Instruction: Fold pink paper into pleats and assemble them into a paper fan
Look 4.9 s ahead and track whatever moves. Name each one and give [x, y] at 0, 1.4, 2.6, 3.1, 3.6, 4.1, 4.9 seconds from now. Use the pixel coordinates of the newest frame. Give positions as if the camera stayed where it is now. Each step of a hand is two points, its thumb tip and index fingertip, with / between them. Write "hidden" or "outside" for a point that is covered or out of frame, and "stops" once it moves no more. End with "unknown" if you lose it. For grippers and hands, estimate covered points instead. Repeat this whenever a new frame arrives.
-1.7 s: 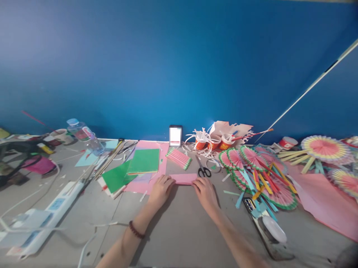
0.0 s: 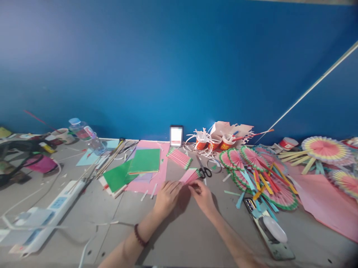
left hand: [179, 190]/[184, 184] [171, 187]/[178, 183] [171, 182]/[174, 183] [166, 183]/[173, 183] [168, 182]/[172, 184] [167, 191]/[172, 187] [174, 197]/[177, 184]
right hand: [190, 187]/[190, 185] [197, 185]/[188, 182] [198, 182]/[193, 180] [198, 183]/[194, 182] [199, 184]/[194, 184] [199, 190]/[193, 185] [198, 192]/[192, 185]

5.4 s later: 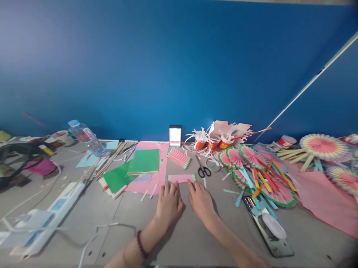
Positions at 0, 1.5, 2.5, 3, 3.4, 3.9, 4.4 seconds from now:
pink paper strip with green edges: [182, 179] [182, 179] [189, 179] [189, 176] [187, 180] [183, 178] [183, 179]
left hand: [178, 198]/[178, 182] [173, 183]/[175, 183] [184, 199]/[190, 195] [183, 193]/[187, 187] [180, 192]/[185, 186] [174, 185]/[176, 184] [174, 183]/[175, 182]
right hand: [193, 193]/[188, 181] [191, 184]/[189, 183] [192, 182]/[193, 178] [191, 182]/[202, 168] [198, 182]/[194, 175] [197, 180]/[193, 180] [198, 179]/[195, 179]

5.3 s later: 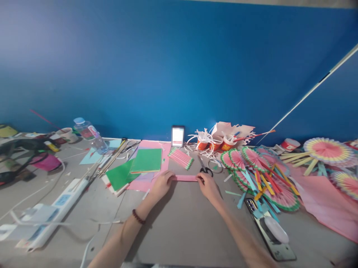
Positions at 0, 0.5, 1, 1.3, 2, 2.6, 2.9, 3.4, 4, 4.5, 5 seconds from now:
left hand: [172, 177]/[176, 179] [175, 178]/[176, 180] [174, 177]/[176, 178] [174, 177]/[175, 179] [170, 181]/[174, 182] [174, 189]/[177, 183] [178, 192]/[179, 178] [179, 194]/[180, 180] [180, 189]/[182, 179] [176, 178]/[177, 178] [177, 180]/[178, 180]
right hand: [199, 178]/[197, 179] [198, 176]/[196, 178] [197, 177]/[195, 178] [197, 178]/[194, 178] [198, 180]/[196, 182] [199, 186]/[193, 181] [194, 190]/[191, 179] [193, 190]/[190, 181] [191, 190]/[187, 179] [191, 180]/[189, 178] [194, 178]/[192, 180]

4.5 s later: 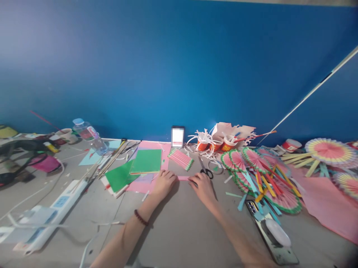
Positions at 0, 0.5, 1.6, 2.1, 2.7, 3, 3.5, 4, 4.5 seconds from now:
left hand: [176, 180]/[176, 179] [177, 182]/[177, 182] [191, 198]/[193, 186] [180, 189]/[185, 185] [176, 183]/[179, 183] [174, 183]/[177, 181] [176, 185]/[178, 184] [177, 181]/[179, 182] [177, 180]/[179, 179]
right hand: [191, 181]/[189, 180] [194, 180]/[192, 181] [191, 181]/[193, 175] [193, 182]/[190, 176] [199, 179]/[195, 180] [196, 180]/[194, 182] [198, 181]/[192, 181] [196, 179]/[192, 179] [195, 178]/[192, 178]

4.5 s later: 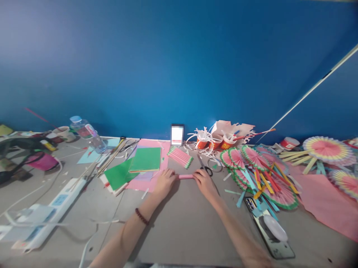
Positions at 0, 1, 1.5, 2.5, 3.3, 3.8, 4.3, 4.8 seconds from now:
pink paper strip with green edges: [185, 176] [185, 175] [185, 176] [186, 176] [188, 177] [189, 181] [183, 194] [187, 191]
left hand: [176, 178]/[178, 177] [175, 179]/[176, 179] [175, 180]/[177, 181] [177, 182]/[178, 181] [186, 179]/[185, 180] [188, 180]/[188, 187] [191, 183]/[193, 192] [192, 183]/[193, 194]

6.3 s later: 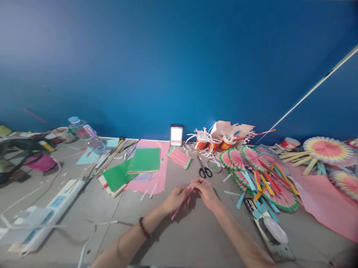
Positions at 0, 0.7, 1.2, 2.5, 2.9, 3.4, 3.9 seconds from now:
pink paper strip with green edges: [185, 197] [186, 196] [186, 196] [190, 191] [192, 186] [193, 184] [194, 183]

